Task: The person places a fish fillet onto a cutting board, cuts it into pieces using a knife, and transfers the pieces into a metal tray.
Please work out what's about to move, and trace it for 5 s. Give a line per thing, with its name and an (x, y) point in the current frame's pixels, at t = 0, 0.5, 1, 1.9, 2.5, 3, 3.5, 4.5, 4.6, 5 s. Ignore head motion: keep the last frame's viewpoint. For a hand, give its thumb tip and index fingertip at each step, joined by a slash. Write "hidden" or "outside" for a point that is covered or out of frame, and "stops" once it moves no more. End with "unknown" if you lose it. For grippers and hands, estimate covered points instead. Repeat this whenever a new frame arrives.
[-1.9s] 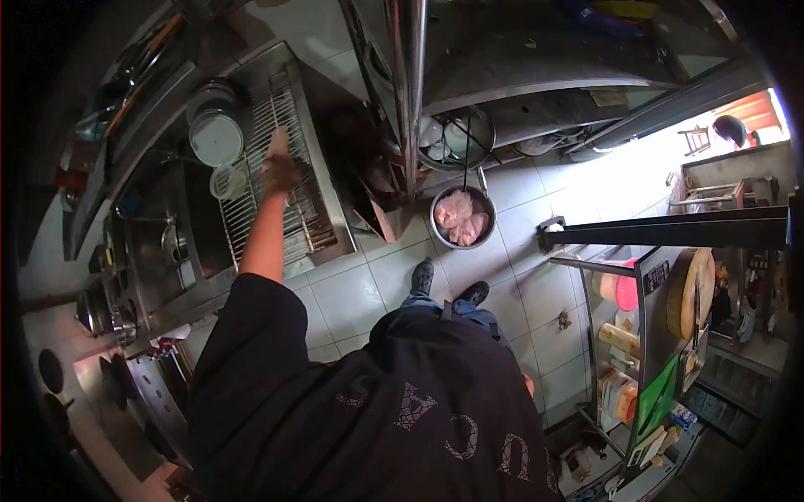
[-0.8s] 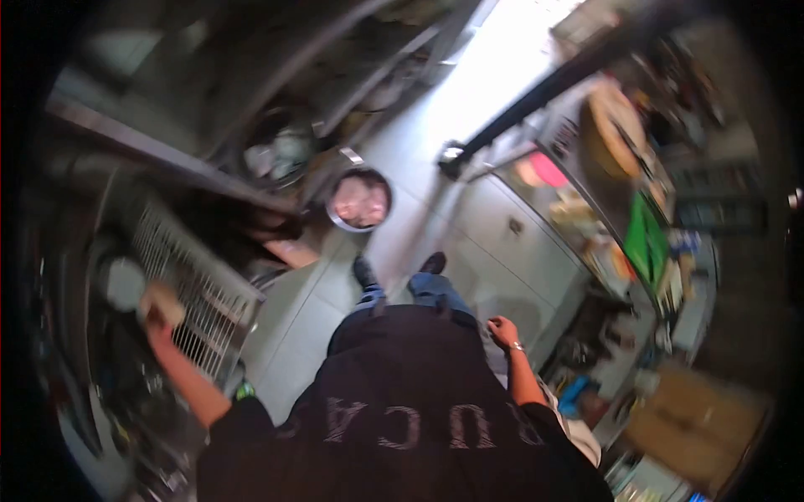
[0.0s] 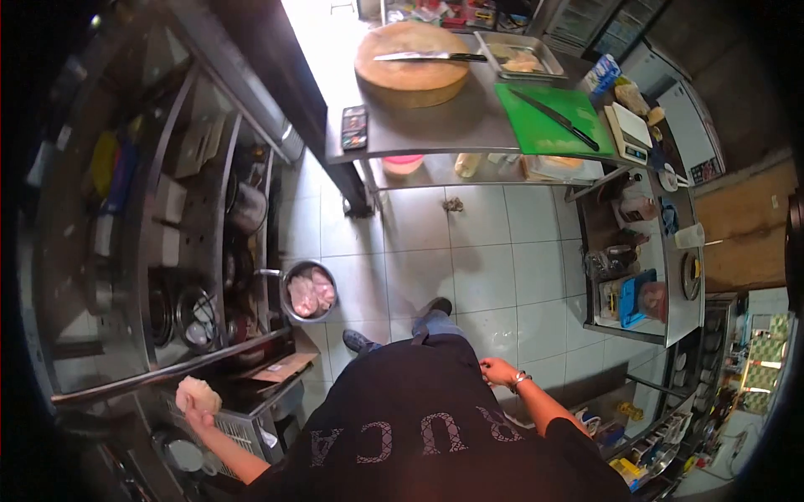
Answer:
pale fish fillet: (200, 395) (375, 175) (575, 111) (562, 108) (569, 107) (561, 103) (561, 104) (557, 125) stops
long black-handled knife: (555, 118) (555, 118) (555, 118) (555, 118) (547, 116) (617, 176) (624, 166) (602, 130) (599, 129) (607, 127)
left hand: (185, 392)/(194, 385) (378, 158)/(379, 155) (582, 99)/(578, 101) (548, 102)/(542, 97) (568, 111)/(559, 91) (580, 112)/(585, 108) (576, 104)/(576, 96) (546, 121)/(537, 121) (542, 122)/(534, 122) (579, 135)/(567, 114)
right hand: (476, 366)/(475, 368) (544, 387)/(537, 400) (577, 321)/(570, 330) (631, 260)/(630, 265) (580, 139)/(580, 132) (638, 203)/(638, 194) (636, 194)/(637, 190) (618, 153)/(619, 163) stops

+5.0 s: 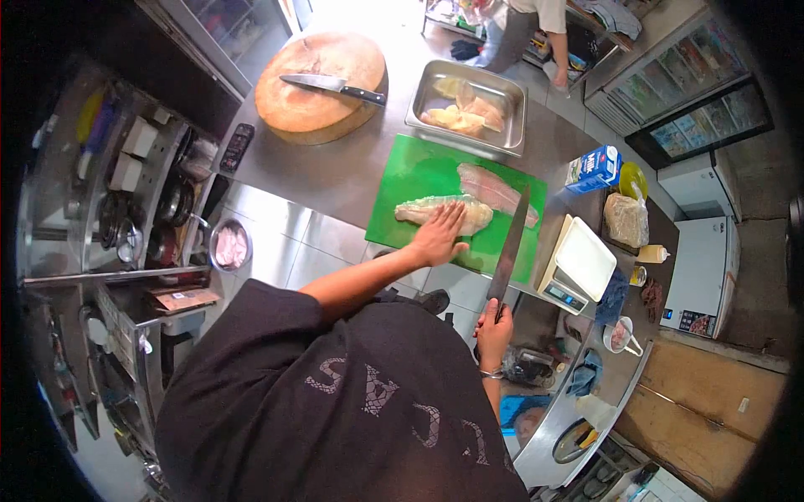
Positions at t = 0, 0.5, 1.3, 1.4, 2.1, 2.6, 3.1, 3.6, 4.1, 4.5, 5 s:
long black-handled knife: (509, 256) (508, 262) (469, 240) (467, 240) (450, 239) (442, 233) stops
left hand: (466, 244)/(466, 210) (480, 244)/(473, 203) (425, 226)/(408, 189) (420, 225)/(402, 190) (395, 214)/(393, 199) (410, 235)/(409, 206) (405, 257)/(404, 225) (410, 245)/(410, 216) (407, 249)/(409, 220) (405, 248)/(409, 220) (409, 232)/(419, 207)
right hand: (494, 299)/(488, 313) (493, 305)/(487, 318) (467, 284)/(467, 298) (465, 283)/(464, 297) (450, 280)/(452, 295) (436, 272)/(444, 277) (427, 271)/(435, 277) stops

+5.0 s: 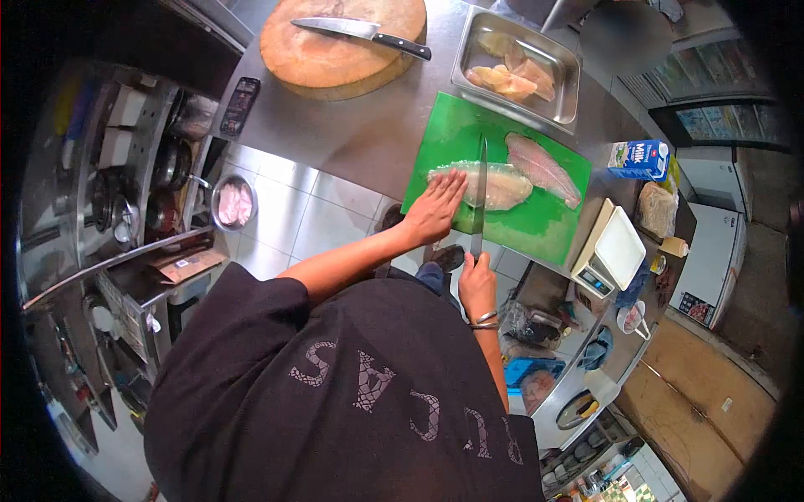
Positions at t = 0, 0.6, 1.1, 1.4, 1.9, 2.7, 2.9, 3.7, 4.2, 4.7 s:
pale fish fillet: (485, 186) (498, 187) (502, 188) (496, 188) (497, 188) (511, 195) (511, 195) (512, 197) (495, 192) (485, 189)
long black-handled knife: (480, 203) (480, 214) (479, 196) (479, 186) (480, 271) (537, 276) (542, 277) (544, 277) (543, 266) (492, 225)
fish tail piece: hidden hidden hidden hidden hidden (482, 102) (500, 59) (506, 68) stops
left hand: (451, 208)/(464, 181) (464, 195)/(477, 173) (469, 199)/(480, 176) (468, 196)/(473, 170) (464, 191)/(473, 161) (518, 125)/(512, 114) (527, 62)/(519, 36) (497, 195)/(498, 177) (485, 189)/(481, 165) (465, 199)/(477, 179)
right hand: (468, 255)/(478, 260) (466, 255)/(474, 256) (459, 264)/(467, 263) (466, 235)/(476, 238) (479, 327)/(488, 332) (515, 321)/(513, 328) (520, 323)/(518, 328) (526, 320)/(523, 326) (526, 312)/(525, 319) (493, 266)/(487, 276)

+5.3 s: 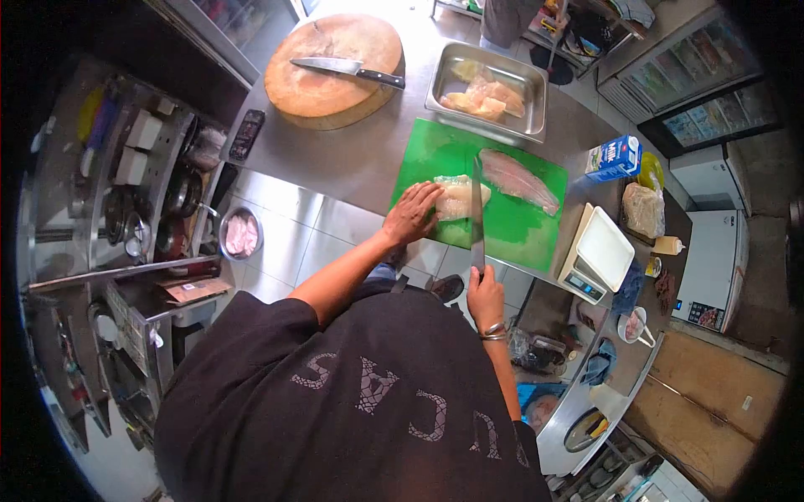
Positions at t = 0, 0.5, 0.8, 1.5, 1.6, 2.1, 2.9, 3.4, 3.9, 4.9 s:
long black-handled knife: (477, 220) (462, 217) (462, 218) (475, 214) (475, 214) (462, 215) (462, 215) (462, 204) (466, 240) (522, 259)
left hand: (439, 217)/(443, 190) (440, 215)/(439, 187) (440, 215)/(439, 186) (434, 208)/(430, 179) (436, 209)/(432, 180) (455, 207)/(457, 188) (446, 195)/(444, 173) (456, 214)/(460, 194) (455, 209)/(457, 190) (443, 208)/(456, 192)
right hand: (475, 269)/(482, 273) (459, 266)/(468, 270) (456, 266)/(467, 269) (465, 263)/(473, 270) (467, 263)/(476, 270) (459, 265)/(469, 268) (459, 265)/(469, 268) (459, 253)/(469, 255) (466, 293)/(476, 296) (507, 304)/(507, 308)

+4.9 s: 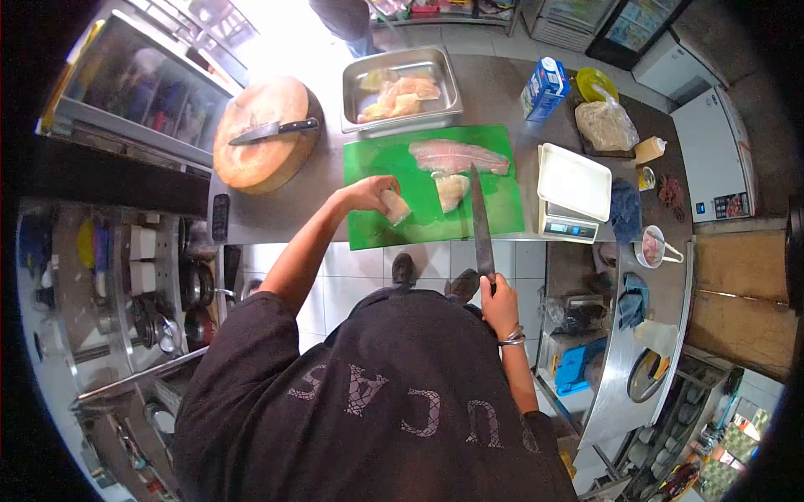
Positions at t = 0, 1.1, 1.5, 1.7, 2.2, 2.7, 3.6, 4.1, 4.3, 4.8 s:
long black-handled knife: (482, 228) (442, 229) (419, 227) (415, 223) (419, 248) (410, 221) (408, 224) (410, 242) (410, 247) (424, 279)
left hand: (390, 213)/(397, 194) (374, 219)/(370, 212) (387, 224)/(392, 215) (388, 223)/(393, 215) (389, 221)/(391, 214) (384, 225)/(389, 219) (384, 225)/(388, 219) (383, 226)/(385, 220) (384, 225)/(387, 219) (382, 223)/(390, 210)
right hand: (483, 278)/(489, 282) (464, 261)/(471, 263) (431, 261)/(443, 267) (424, 256)/(435, 263) (429, 282)/(439, 288) (420, 252)/(429, 259) (421, 257)/(429, 262) (422, 273)/(431, 276) (423, 279)/(432, 282) (449, 309)/(461, 313)

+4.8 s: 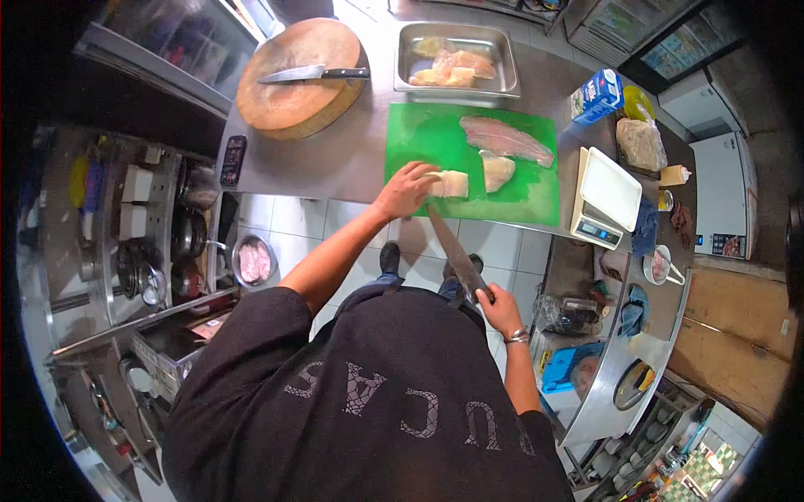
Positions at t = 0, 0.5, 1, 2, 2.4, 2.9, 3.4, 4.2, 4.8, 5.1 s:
pale fish fillet: (446, 184) (447, 185) (442, 184) (450, 188) (438, 190) (442, 192) (464, 179) (436, 182) stops
long black-handled knife: (457, 256) (480, 238) (443, 212) (518, 251) (516, 252) (508, 237) (507, 225) (454, 208) (444, 208) (445, 224)
left hand: (426, 190)/(439, 179) (422, 183)/(434, 183) (414, 193)/(413, 184) (448, 189)/(473, 182) (442, 189)/(459, 187) (447, 194)/(468, 190) (466, 180)/(467, 161) (410, 180)/(410, 172) (419, 190)/(423, 184) (420, 190)/(424, 184)
right hand: (480, 291)/(490, 297) (484, 280)/(487, 290) (450, 246)/(454, 254) (508, 295)/(507, 308) (507, 293)/(504, 308) (503, 281)/(504, 296) (503, 271)/(503, 285) (463, 248)/(468, 257) (453, 245)/(459, 250) (454, 260)/(460, 265)

